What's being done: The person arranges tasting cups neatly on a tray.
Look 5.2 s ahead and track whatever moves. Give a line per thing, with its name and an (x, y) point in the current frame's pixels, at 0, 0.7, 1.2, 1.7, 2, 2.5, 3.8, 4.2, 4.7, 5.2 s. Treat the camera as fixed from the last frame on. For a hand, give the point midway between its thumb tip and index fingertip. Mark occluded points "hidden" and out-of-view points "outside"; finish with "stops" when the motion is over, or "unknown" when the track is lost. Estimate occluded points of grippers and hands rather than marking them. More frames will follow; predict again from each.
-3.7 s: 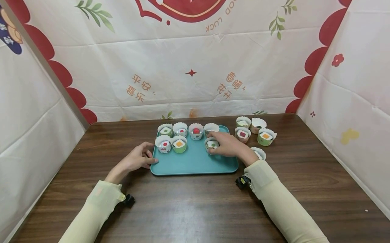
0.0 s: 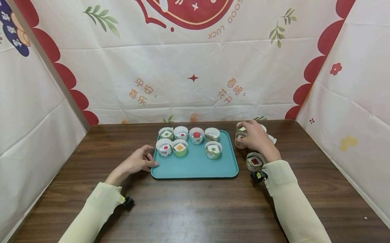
brown paper cup with red-square piece: (241, 141) (241, 140) (241, 140) (239, 141) (238, 139) (227, 139) (225, 138) (220, 135) (206, 139) (198, 144)
right hand: (243, 133) (244, 136) (242, 138) (240, 140) (239, 137) (228, 138) (225, 137) (220, 134) (205, 137) (198, 144)

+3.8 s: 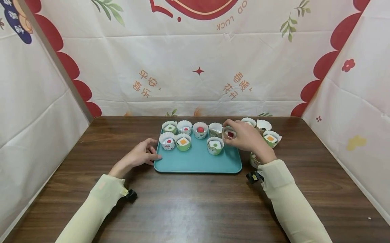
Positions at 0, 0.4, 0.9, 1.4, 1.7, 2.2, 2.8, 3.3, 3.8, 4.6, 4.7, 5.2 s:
brown paper cup with red-square piece: (230, 134) (225, 132) (210, 135) (202, 140) (201, 143) (201, 146) stops
right hand: (230, 134) (225, 130) (209, 133) (202, 140) (201, 144) (201, 146) (202, 148) (205, 146) (225, 137) (237, 148) stops

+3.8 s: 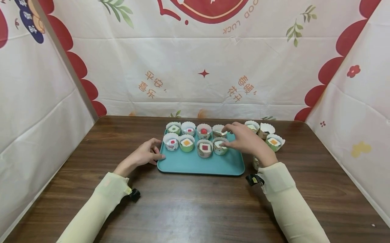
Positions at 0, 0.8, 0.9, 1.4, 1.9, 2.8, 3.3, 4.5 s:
right hand: (228, 139) (240, 150) (240, 151) (238, 150) (233, 142) (226, 144) stops

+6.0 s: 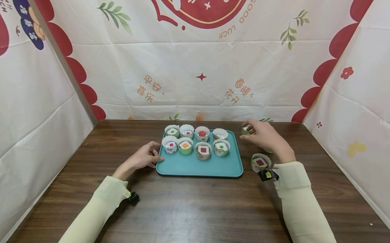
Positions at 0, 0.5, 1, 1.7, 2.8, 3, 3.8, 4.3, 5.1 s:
green paper cup with orange-square piece: (272, 144) (272, 144) (269, 145) (267, 144) (265, 141) (264, 140) (262, 136) (256, 129) (240, 133)
right hand: (247, 133) (264, 139) (268, 141) (268, 142) (266, 141) (266, 141) (261, 134) (255, 129) (242, 132)

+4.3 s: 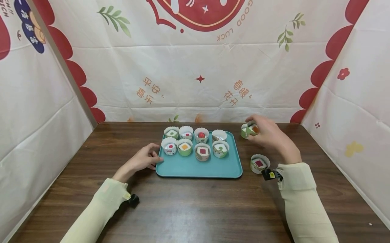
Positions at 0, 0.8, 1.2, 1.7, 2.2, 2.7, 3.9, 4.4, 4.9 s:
green paper cup with orange-square piece: (254, 130) (240, 134) (237, 135) (232, 138) (228, 140) (226, 141) (218, 141) (210, 142) (205, 145)
right hand: (254, 130) (240, 133) (237, 135) (232, 139) (229, 141) (227, 142) (218, 141) (210, 144) (206, 146)

